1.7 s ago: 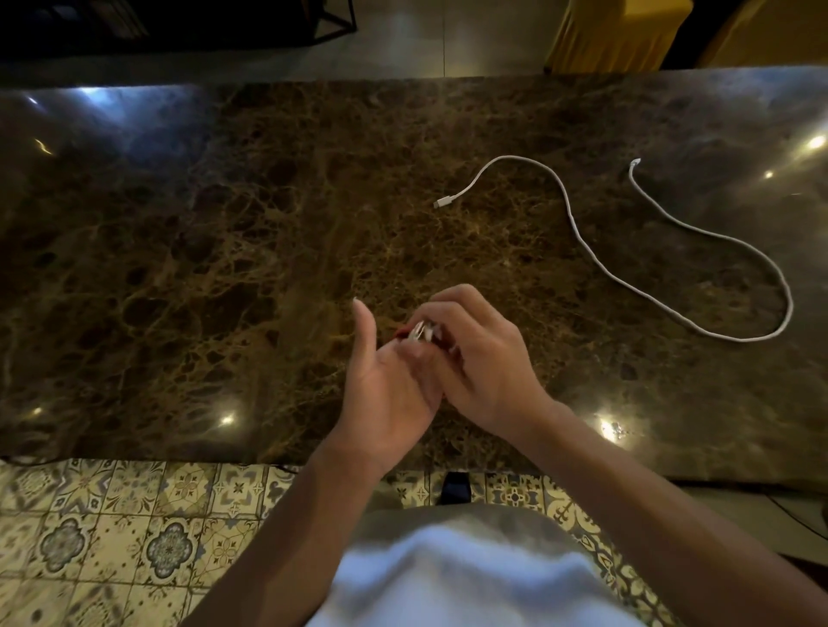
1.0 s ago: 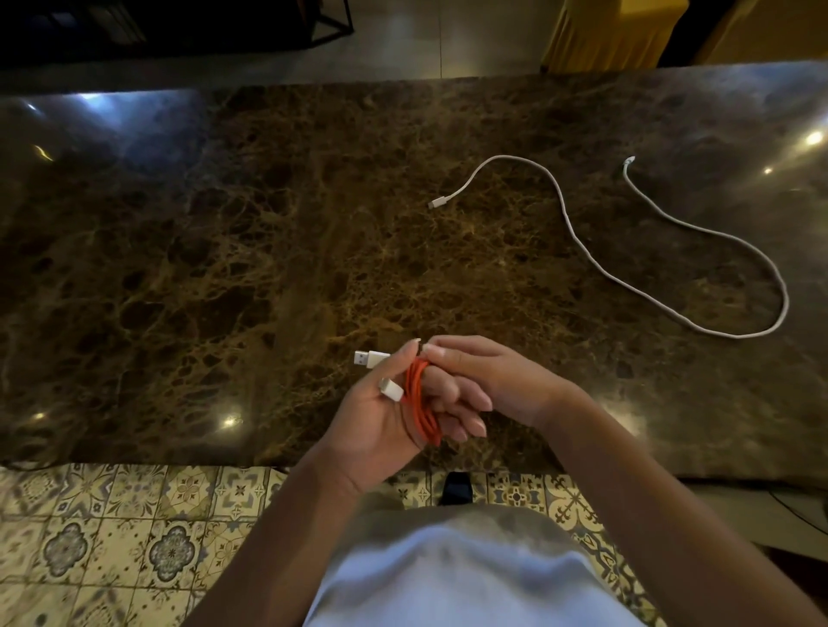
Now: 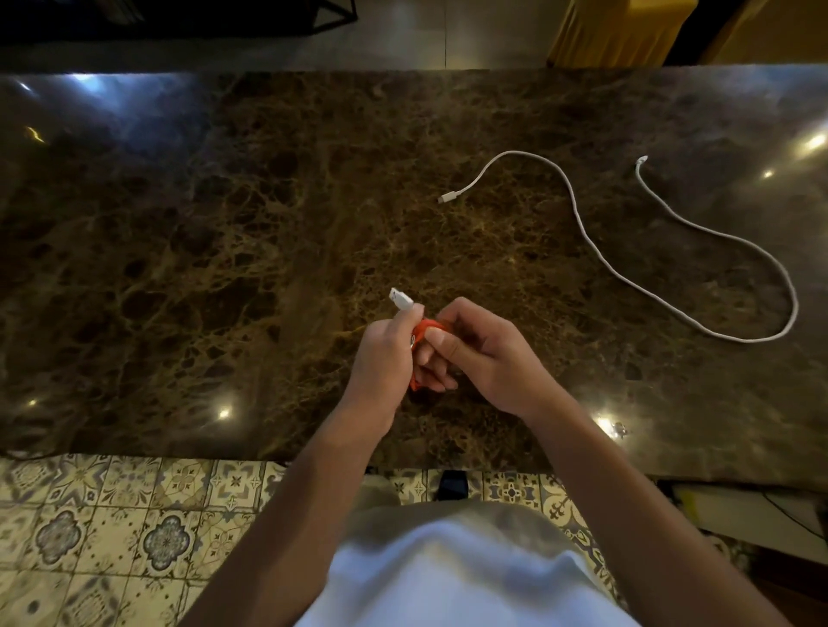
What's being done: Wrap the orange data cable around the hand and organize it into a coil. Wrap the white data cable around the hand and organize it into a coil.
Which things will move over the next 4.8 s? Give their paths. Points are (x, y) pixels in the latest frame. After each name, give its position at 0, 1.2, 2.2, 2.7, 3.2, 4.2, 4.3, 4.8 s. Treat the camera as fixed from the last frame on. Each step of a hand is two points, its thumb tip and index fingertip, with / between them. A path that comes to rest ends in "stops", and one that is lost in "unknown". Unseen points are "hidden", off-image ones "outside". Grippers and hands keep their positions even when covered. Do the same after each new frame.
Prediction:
orange data cable: (422, 339) (175, 261) (180, 266) stops
white data cable: (625, 264) (625, 264) (625, 264) (625, 264) (649, 253) (657, 279) (672, 285) (529, 340)
left hand: (415, 306)/(438, 351) (155, 250)/(146, 247) (355, 244)/(359, 237) (478, 263)/(483, 257) (448, 232)/(449, 217) (486, 260)/(479, 246) (476, 279)/(477, 247) (415, 343)/(426, 317)
right hand: (432, 332)/(437, 342) (186, 246)/(180, 223) (497, 220)/(527, 185) (662, 227)/(706, 200) (656, 231)/(656, 227) (614, 230)/(616, 226) (628, 215)/(621, 202) (451, 290)/(457, 307)

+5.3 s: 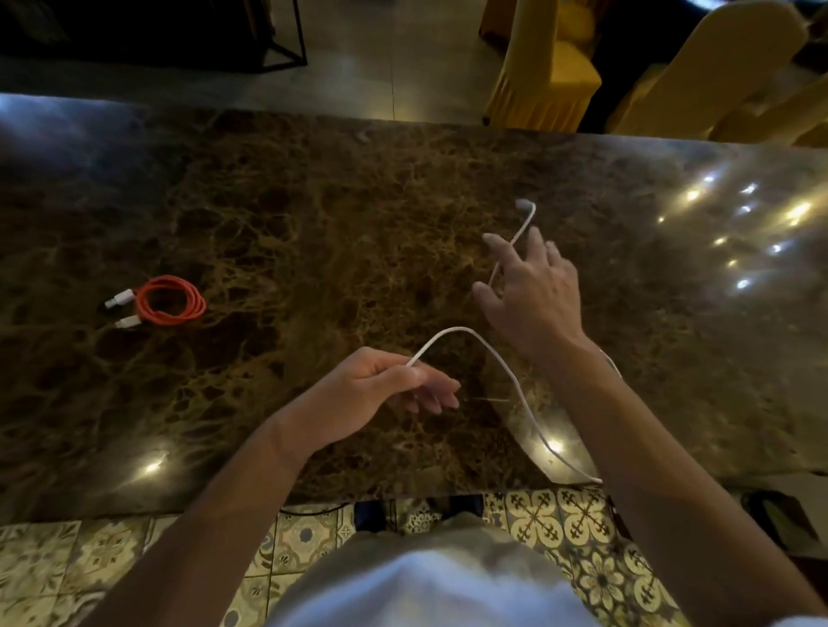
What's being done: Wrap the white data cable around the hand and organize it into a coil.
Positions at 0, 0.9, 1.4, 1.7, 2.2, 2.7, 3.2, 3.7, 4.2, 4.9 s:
white data cable: (511, 368) (497, 304) (528, 330) (488, 316) (459, 322) (479, 322) (511, 341) (463, 326) (438, 337) (478, 356)
left hand: (417, 368)/(449, 386) (496, 363)/(527, 358) (498, 287)/(511, 256) (453, 248)/(452, 210) (408, 285)/(428, 252) (488, 368)/(484, 388) (508, 402)/(566, 380) (455, 285)/(467, 233) (424, 266)/(432, 217) (479, 365)/(492, 301)
right hand: (474, 284)/(489, 237) (480, 238)/(495, 267) (440, 302)/(447, 337) (442, 327)/(444, 356) (471, 356)/(474, 370) (500, 332)/(515, 353) (480, 324)/(492, 350) (465, 367)/(442, 363) (468, 374)/(456, 400) (503, 365)/(471, 359)

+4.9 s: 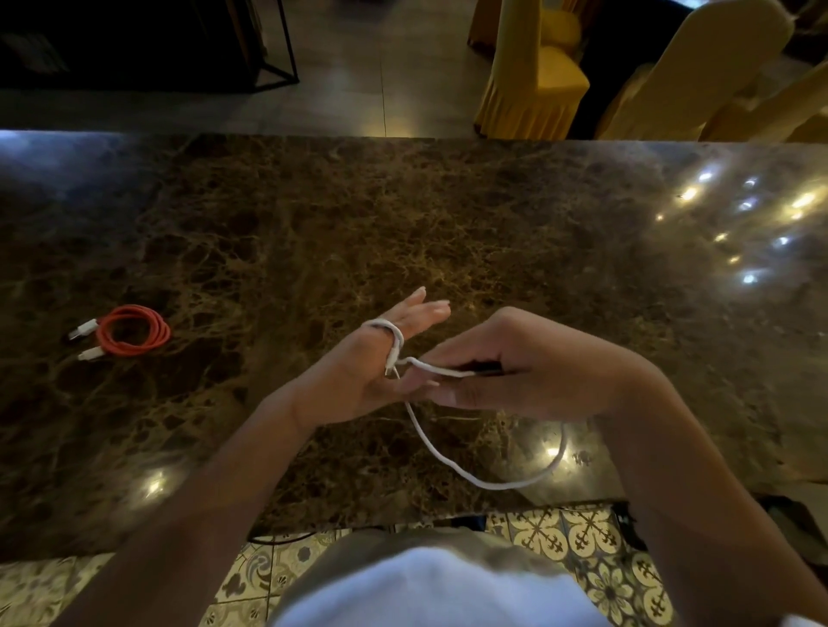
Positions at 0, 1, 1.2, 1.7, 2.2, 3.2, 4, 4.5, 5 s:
white data cable: (414, 381) (429, 376) (392, 357) (460, 386) (470, 400) (323, 294) (399, 359) (447, 445) (379, 345)
left hand: (434, 385)/(448, 318) (464, 398)/(503, 386) (425, 365)/(456, 382) (495, 462)/(516, 479) (506, 443)/(553, 418) (227, 233)/(341, 215) (446, 364)/(465, 347) unknown
right hand: (446, 388)/(412, 383) (401, 326)/(416, 350) (401, 335)/(415, 340) (374, 218)/(387, 291) (383, 249)/(410, 313) (409, 368)/(444, 411) (390, 315)/(411, 346) (390, 375)/(418, 372) (404, 345)/(423, 382)

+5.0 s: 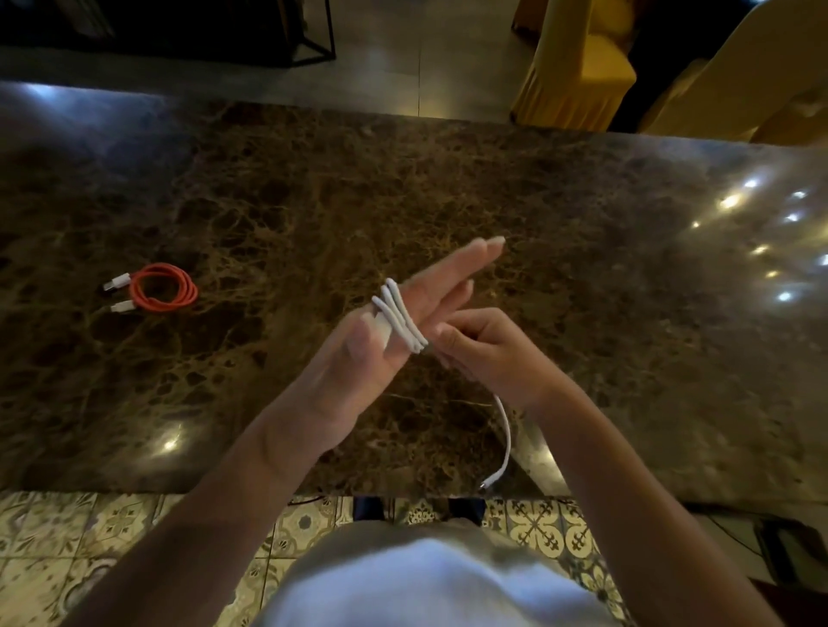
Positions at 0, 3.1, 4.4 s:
white data cable: (401, 318) (408, 298) (407, 302)
left hand: (468, 303)/(463, 270) (458, 254)/(492, 240) (403, 247)/(456, 237)
right hand: (425, 321)/(440, 361) (422, 299)/(452, 353) (433, 301)/(433, 306)

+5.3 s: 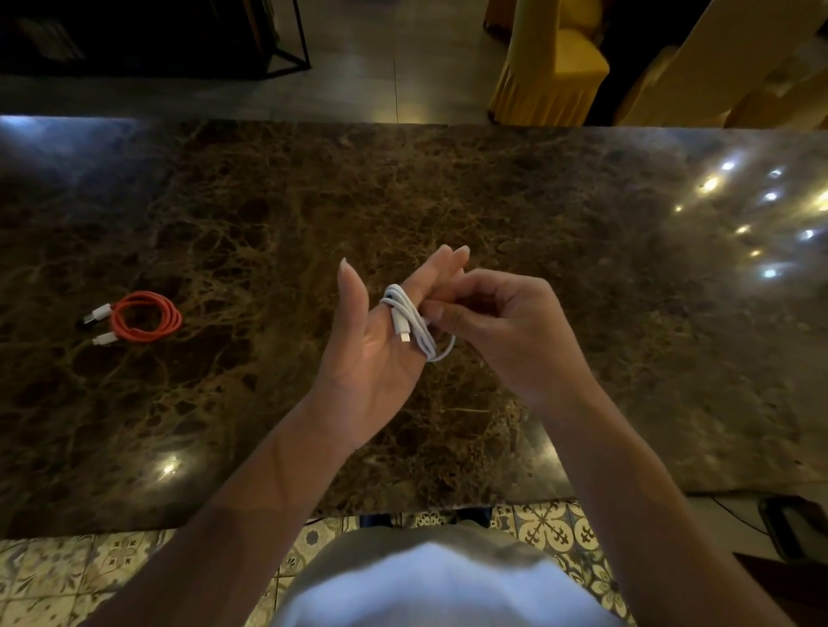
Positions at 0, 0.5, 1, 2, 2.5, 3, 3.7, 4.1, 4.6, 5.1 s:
white data cable: (411, 321) (397, 316) (396, 329) (399, 321) (424, 337) (444, 334) (448, 365) (449, 349) (434, 341) (407, 310)
left hand: (385, 266)/(452, 261) (366, 259)/(435, 245) (331, 262)/(442, 270) (322, 261)/(423, 280) (357, 272)/(445, 305) (458, 292)/(473, 258) (436, 295)/(510, 337) (421, 286)/(496, 320) (409, 289)/(472, 297) (431, 292)/(462, 259)
right hand: (433, 312)/(430, 307) (436, 320)/(431, 296) (412, 357)/(406, 338) (435, 330)/(430, 324) (454, 365)/(455, 355) (491, 326)/(480, 333) (464, 392)/(451, 366) (461, 381)/(446, 355) (436, 376)/(429, 359) (478, 336)/(465, 288)

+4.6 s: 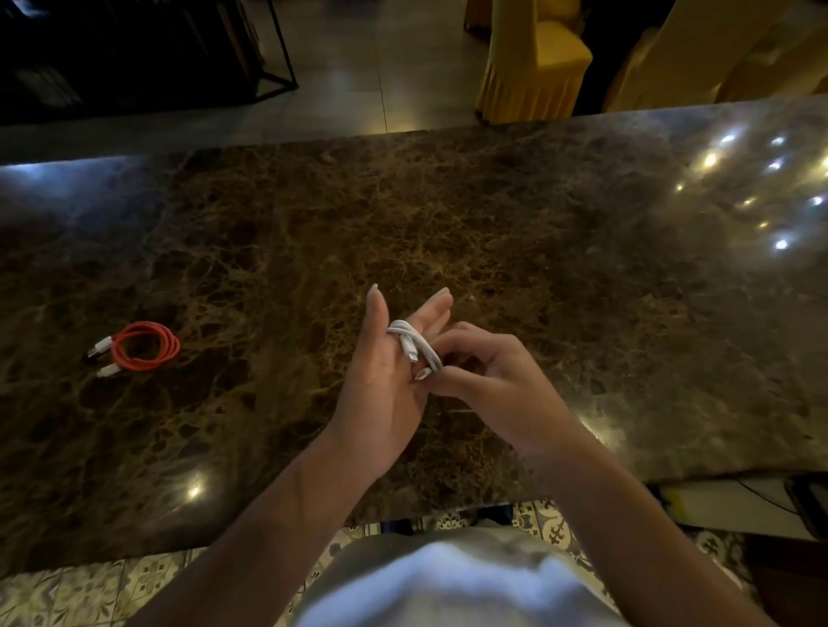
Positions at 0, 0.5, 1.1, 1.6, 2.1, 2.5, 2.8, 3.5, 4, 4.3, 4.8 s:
white data cable: (415, 346) (385, 319) (383, 320) (390, 325) (372, 338) (384, 372) (379, 374) (392, 364) (391, 359) (386, 344) (390, 343)
left hand: (382, 298)/(452, 299) (406, 299)/(435, 263) (369, 273)/(410, 256) (365, 265)/(444, 282) (402, 319)/(440, 299) (392, 304)/(437, 364) (380, 303)/(413, 387) (397, 327)/(397, 387) (389, 323)/(443, 336) (376, 314)/(421, 311) (388, 332)/(430, 323)
right hand: (420, 381)/(413, 365) (455, 338)/(440, 292) (395, 351)/(400, 319) (407, 347)/(397, 341) (470, 281)/(461, 276) (397, 320)/(382, 340) (402, 336)/(395, 353) (397, 326)/(396, 345) (390, 392)/(390, 311) (390, 366)/(401, 348) (402, 358)/(404, 344)

